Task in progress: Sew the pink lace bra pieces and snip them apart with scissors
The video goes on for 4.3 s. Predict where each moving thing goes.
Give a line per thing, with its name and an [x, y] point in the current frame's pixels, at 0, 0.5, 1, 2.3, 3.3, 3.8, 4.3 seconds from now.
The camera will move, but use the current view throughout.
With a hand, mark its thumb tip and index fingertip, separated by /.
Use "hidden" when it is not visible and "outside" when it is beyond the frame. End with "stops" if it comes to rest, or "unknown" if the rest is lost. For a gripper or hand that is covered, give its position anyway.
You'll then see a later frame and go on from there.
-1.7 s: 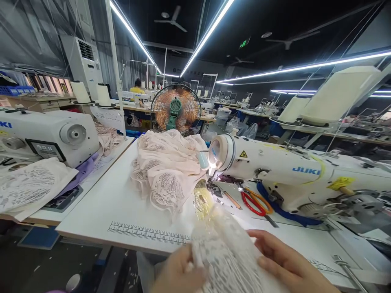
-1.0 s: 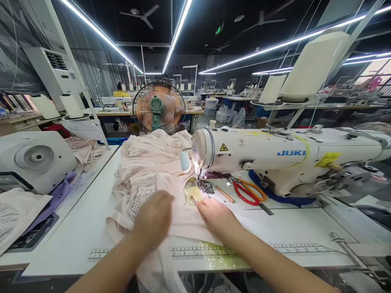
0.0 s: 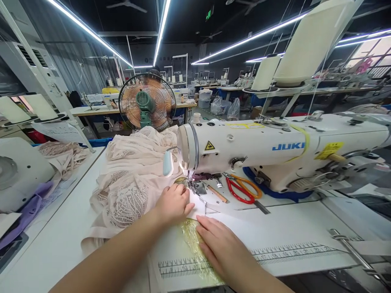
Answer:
pink lace bra piece: [156, 240] [155, 233] [150, 237] [140, 236] [135, 194] stops
pink lace bra piece: hidden hidden hidden hidden [158, 269] [160, 249] [157, 248]
left hand: [194, 204]/[190, 194] [188, 202]/[188, 199] [179, 212]/[190, 209] [168, 194]/[177, 190] [130, 224]/[129, 227] [179, 194]/[188, 186] [181, 175]/[181, 175]
right hand: [205, 241]/[195, 230] [196, 239]/[188, 222] [201, 238]/[191, 222] [156, 276]/[152, 277] [208, 239]/[207, 248] [181, 238]/[175, 223] [173, 263]/[162, 222]

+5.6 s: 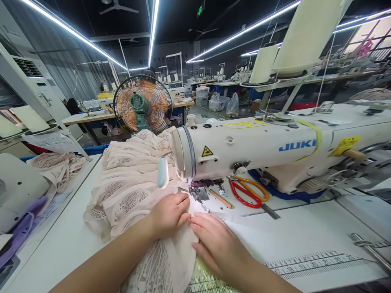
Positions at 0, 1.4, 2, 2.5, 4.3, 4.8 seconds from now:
pink lace bra piece: [162, 256] [162, 242] [151, 240] [144, 226] [137, 212] [136, 217]
left hand: [190, 215]/[192, 204] [189, 211]/[191, 198] [196, 246]/[201, 224] [190, 219]/[198, 216] [148, 260]/[149, 231] outside/[162, 292]
right hand: [197, 241]/[189, 228] [203, 233]/[194, 228] stops

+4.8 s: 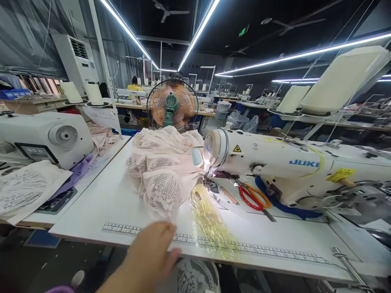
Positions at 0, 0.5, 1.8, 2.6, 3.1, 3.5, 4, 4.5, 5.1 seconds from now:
pink lace bra piece: [197, 277] [220, 250] [173, 218] [176, 213] [177, 210] [177, 208] [176, 209] [177, 209] [170, 206]
left hand: [177, 254]/[182, 232] [185, 244]/[197, 241] [210, 201]/[208, 190] [208, 196]/[206, 191] [200, 205]/[207, 201] [202, 200]/[210, 199] [199, 193]/[205, 196] [197, 185]/[200, 189] [179, 192]/[189, 189]

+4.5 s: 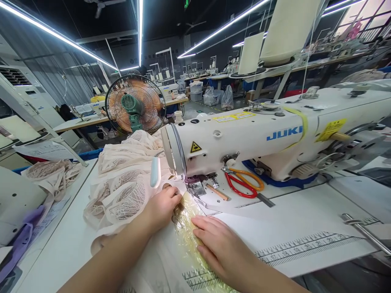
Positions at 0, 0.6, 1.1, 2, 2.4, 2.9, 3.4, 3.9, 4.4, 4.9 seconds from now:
pink lace bra piece: [153, 252] [142, 253] [127, 217] stops
pink lace bra piece: hidden hidden outside [162, 259] [166, 248] [163, 256] [167, 252] [166, 245] [166, 242] [166, 239]
left hand: [176, 200]/[181, 202] [151, 225]/[165, 212] [108, 254]/[122, 224] [177, 200]/[180, 197] [173, 180]/[173, 182] [187, 217]/[189, 201] [187, 208]/[188, 202] [187, 210]/[189, 200] stops
right hand: [204, 243]/[194, 238] [169, 288]/outside outside [185, 241]/[178, 224] [177, 240]/[171, 216] [190, 237]/[182, 218] [202, 231]/[194, 221] [204, 231]/[196, 227] [203, 229]/[195, 225] [204, 228]/[195, 224]

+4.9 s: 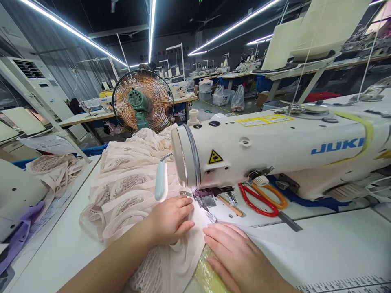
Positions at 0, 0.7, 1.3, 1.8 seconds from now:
pink lace bra piece: [168, 259] [168, 258] [144, 254] [141, 242]
left hand: [193, 224]/[196, 208] [192, 222]/[195, 206] [206, 258]/[210, 240] [194, 227]/[201, 220]
right hand: [215, 251]/[203, 244] [215, 249]/[203, 241] [215, 248]/[201, 232] [210, 251]/[199, 234]

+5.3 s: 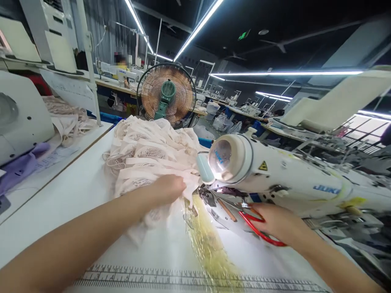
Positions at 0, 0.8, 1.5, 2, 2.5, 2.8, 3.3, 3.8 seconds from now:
red and orange scissors: [252, 218] outside hidden outside outside outside outside outside
pink lace bra piece: [153, 208] [131, 269] outside outside outside outside outside outside
left hand: [179, 193]/[177, 199] [100, 230]/[99, 200] outside outside outside outside outside outside
right hand: [257, 223]/[262, 226] [214, 292]/outside unknown

